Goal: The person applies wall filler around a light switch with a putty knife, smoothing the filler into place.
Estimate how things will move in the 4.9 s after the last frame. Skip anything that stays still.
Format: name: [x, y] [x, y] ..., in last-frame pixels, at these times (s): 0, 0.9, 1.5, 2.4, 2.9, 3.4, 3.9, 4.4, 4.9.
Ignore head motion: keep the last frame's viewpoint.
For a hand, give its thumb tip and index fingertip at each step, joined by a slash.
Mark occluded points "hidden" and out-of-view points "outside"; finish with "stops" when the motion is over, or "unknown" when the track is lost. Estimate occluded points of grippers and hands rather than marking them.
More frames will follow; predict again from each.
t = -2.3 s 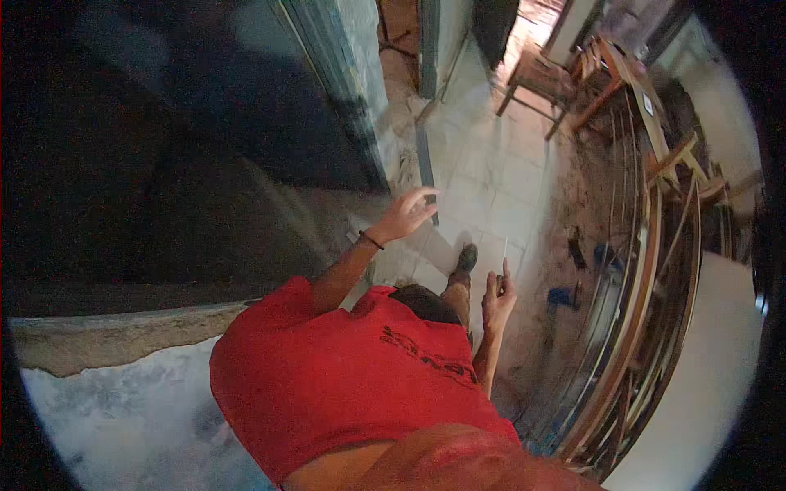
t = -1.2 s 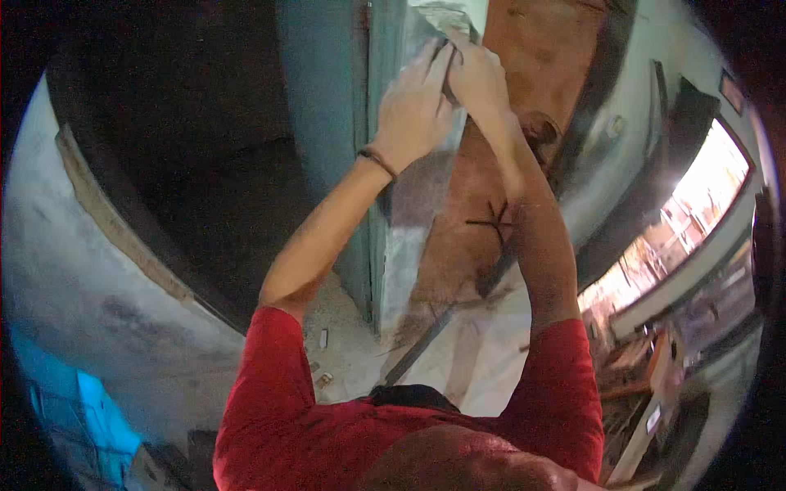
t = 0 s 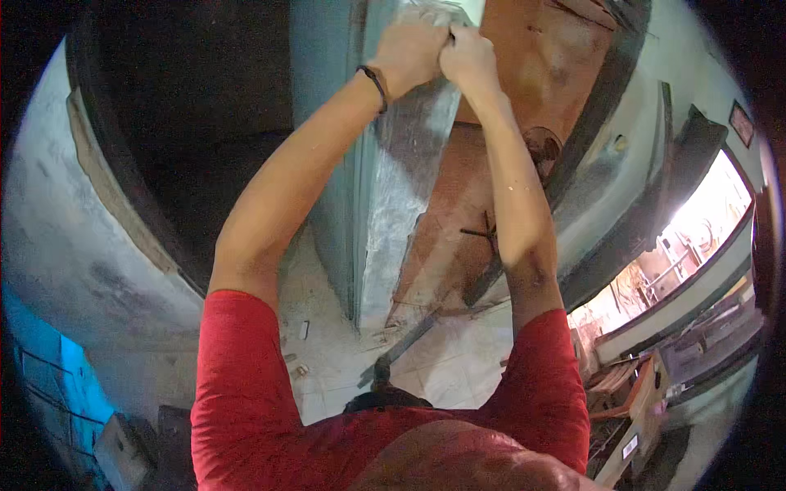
left hand: [445, 44]/[440, 23] [455, 41]/[451, 28] [464, 46]/[468, 23] [455, 36]/[459, 10] [451, 47]/[461, 17] [456, 44]/[455, 27] [460, 37]/[462, 20] [451, 45]/[457, 20] [458, 43]/[467, 14]
right hand: [449, 39]/[445, 26] [451, 27]/[450, 23] [461, 40]/[458, 37] [454, 33]/[450, 34] [445, 41]/[443, 37] [455, 44]/[451, 39] [452, 40]/[449, 35] [445, 32]/[443, 31] [452, 42]/[450, 38]

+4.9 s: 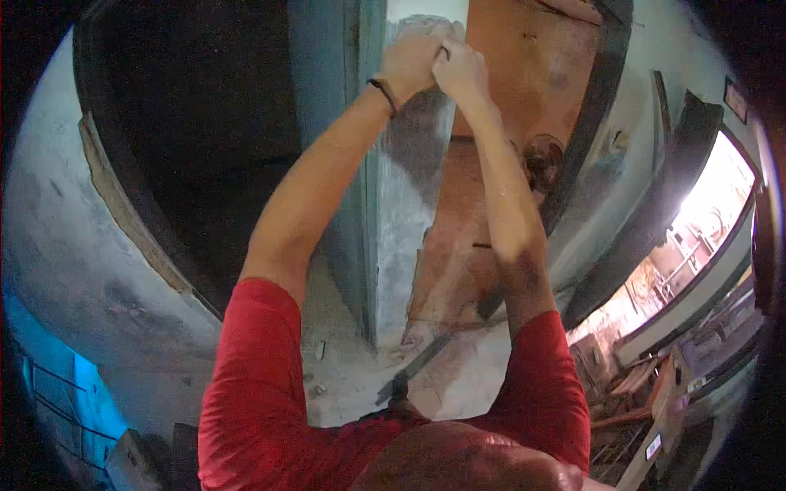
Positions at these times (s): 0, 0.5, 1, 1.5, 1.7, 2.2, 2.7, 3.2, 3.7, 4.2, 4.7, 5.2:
metal putty knife: [445, 34] [444, 39] [475, 127] [476, 264] [474, 297] [445, 74] hidden hidden hidden [441, 64] [433, 71] [440, 74]
left hand: [445, 56]/[450, 26] [445, 53]/[450, 26] [453, 157]/[447, 104] [353, 399]/[342, 392] [363, 379]/[354, 368] [351, 389]/[346, 377] [335, 396]/[331, 388] [330, 419]/[325, 414] [324, 424]/[320, 418] [322, 419]/[319, 414] [332, 427]/[322, 420] [326, 431]/[319, 426]
right hand: [439, 55]/[437, 52] [440, 55]/[439, 53] [473, 152]/[470, 136] [494, 396]/[492, 391] [489, 314]/[488, 305] [449, 75]/[442, 49] [420, 50]/[417, 35] [428, 49]/[425, 36] [439, 51]/[437, 40] [432, 54]/[435, 38] [438, 74]/[435, 40] [443, 76]/[443, 42]

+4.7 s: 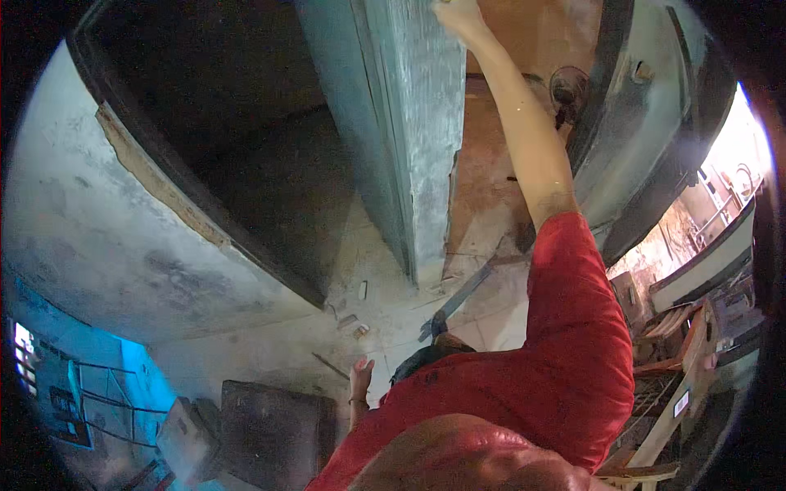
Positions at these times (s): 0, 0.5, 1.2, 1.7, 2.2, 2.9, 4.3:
metal putty knife: [442, 1] [450, 3] [461, 6] outside outside outside outside
left hand: [375, 363]/[366, 357] [370, 368]/[363, 364] [377, 365]/[370, 359] [386, 354]/[379, 349] [382, 354]/[374, 348] [385, 353]/[378, 349] [386, 345]/[375, 336]
right hand: [448, 3]/outside [452, 4]/outside [459, 7]/outside [466, 15]/outside [470, 12]/outside [467, 14]/outside outside

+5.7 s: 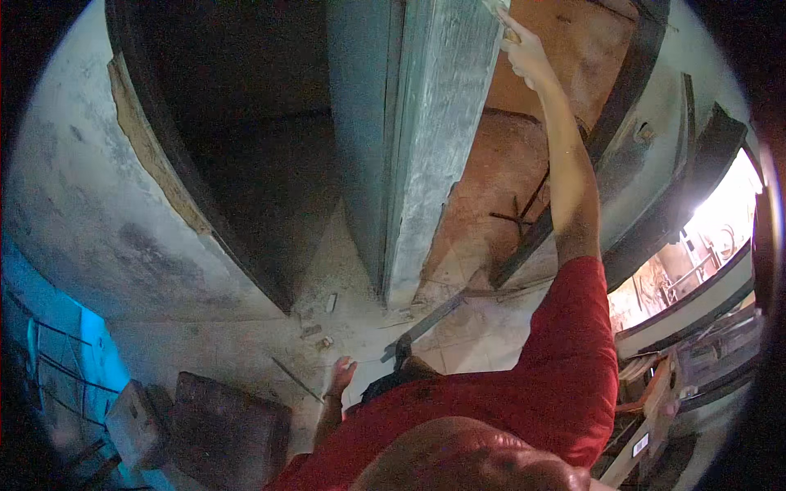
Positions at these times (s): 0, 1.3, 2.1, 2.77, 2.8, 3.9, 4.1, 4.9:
left hand: [357, 363]/[350, 356] [343, 369]/[335, 362] [348, 373]/[340, 367] [345, 371]/[338, 366] [346, 372]/[339, 366] [355, 362]/[348, 356] [353, 367]/[345, 360] [354, 359]/[347, 353]

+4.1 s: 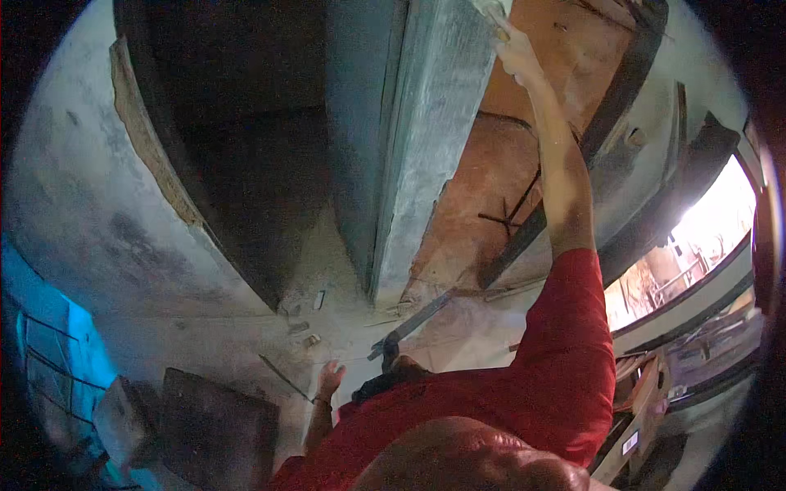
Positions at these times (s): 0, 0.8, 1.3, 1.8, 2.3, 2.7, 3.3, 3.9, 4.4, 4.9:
metal putty knife: [495, 20] [495, 28] [496, 34] [510, 301] [486, 348] [452, 350] [467, 338] [470, 321] [476, 200] [487, 38]
left hand: [342, 364]/[334, 357] [343, 356]/[336, 350] [344, 368]/[337, 362] [353, 361]/[338, 352] [373, 381]/[361, 360] [410, 354]/[405, 342] [460, 344]/[455, 340] [463, 321]/[462, 317] [410, 306]/[414, 290] [380, 315]/[382, 305]
right hand: [498, 43]/[495, 16] [500, 46]/[495, 18] [502, 48]/[496, 20] [516, 288]/[511, 269] [491, 371]/[489, 350] [462, 367]/[462, 344] [478, 354]/[481, 322] [478, 333]/[475, 328] [480, 216]/[492, 189] [490, 56]/[486, 40]

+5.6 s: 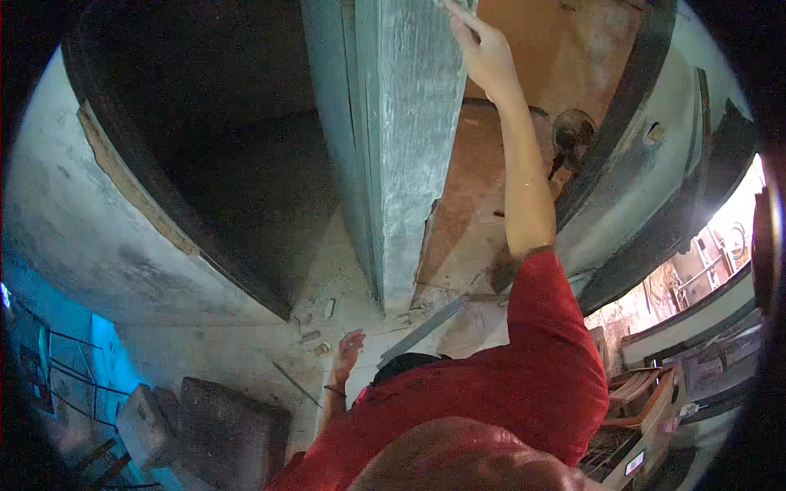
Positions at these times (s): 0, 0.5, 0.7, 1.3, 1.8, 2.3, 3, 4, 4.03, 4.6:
metal putty knife: [451, 10] [457, 11] [453, 8] [453, 10] [447, 11] [453, 10] [453, 7] [459, 295] [453, 306] [512, 353]
left hand: [352, 343]/[358, 332] [352, 346]/[360, 337] [352, 347]/[356, 338] [355, 347]/[361, 337] [359, 350]/[361, 338] [358, 353]/[360, 341] [345, 362]/[347, 351] [363, 374]/[364, 364] [367, 374]/[367, 366] [444, 358]/[441, 349]
right hand: [452, 29]/[448, 9] [451, 18]/[446, 2] [447, 24]/[441, 5] [456, 16]/outside [453, 19]/[444, 1] [444, 15]/[435, 4] [450, 14]/[441, 0] [451, 294]/[447, 286] [453, 308]/[451, 301] [509, 366]/[524, 348]

